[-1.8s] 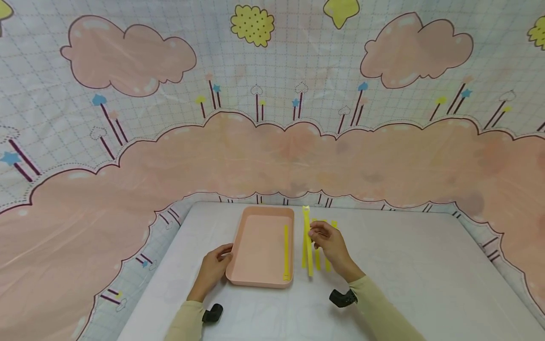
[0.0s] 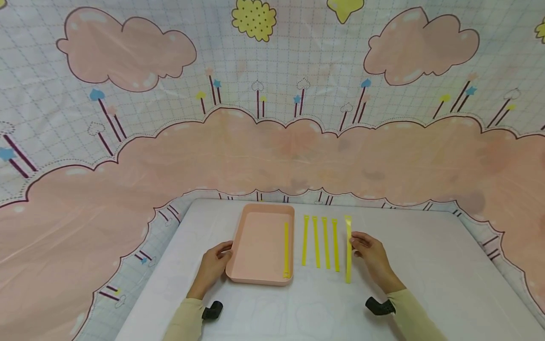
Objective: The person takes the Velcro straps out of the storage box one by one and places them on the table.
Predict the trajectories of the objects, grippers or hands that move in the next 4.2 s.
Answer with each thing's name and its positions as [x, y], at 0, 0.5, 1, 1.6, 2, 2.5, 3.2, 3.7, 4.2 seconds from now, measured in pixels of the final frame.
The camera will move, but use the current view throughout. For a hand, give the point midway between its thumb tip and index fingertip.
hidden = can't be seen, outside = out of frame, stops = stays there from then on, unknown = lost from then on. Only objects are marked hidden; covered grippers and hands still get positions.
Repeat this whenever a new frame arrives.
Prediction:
right hand: [344, 235] [346, 232] [342, 233] [342, 234] [342, 235] [341, 235] [342, 235] [336, 235] [329, 236]

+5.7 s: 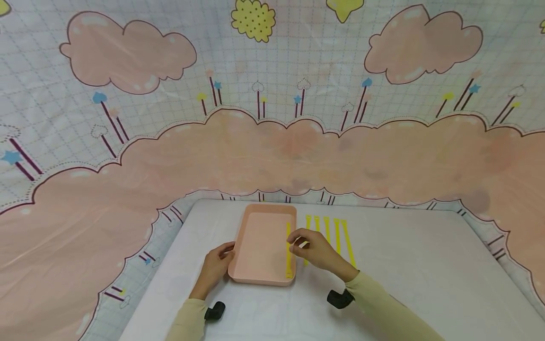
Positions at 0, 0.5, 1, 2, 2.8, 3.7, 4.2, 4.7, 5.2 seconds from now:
right hand: [283, 246] [273, 255] [268, 264] [271, 262] [276, 269] [276, 261] [272, 254] stops

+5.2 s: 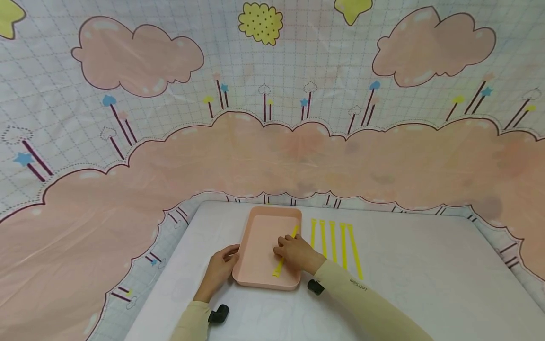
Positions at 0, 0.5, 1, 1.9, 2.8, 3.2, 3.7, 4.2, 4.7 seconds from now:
yellow Velcro strap: [286, 252] [285, 253] [284, 249] [284, 245] [297, 248] [305, 245] [320, 247] [335, 252] [354, 250]
right hand: [275, 255] [272, 254] [270, 252] [271, 244] [286, 235] [297, 232] [312, 232] [328, 235] [348, 234]

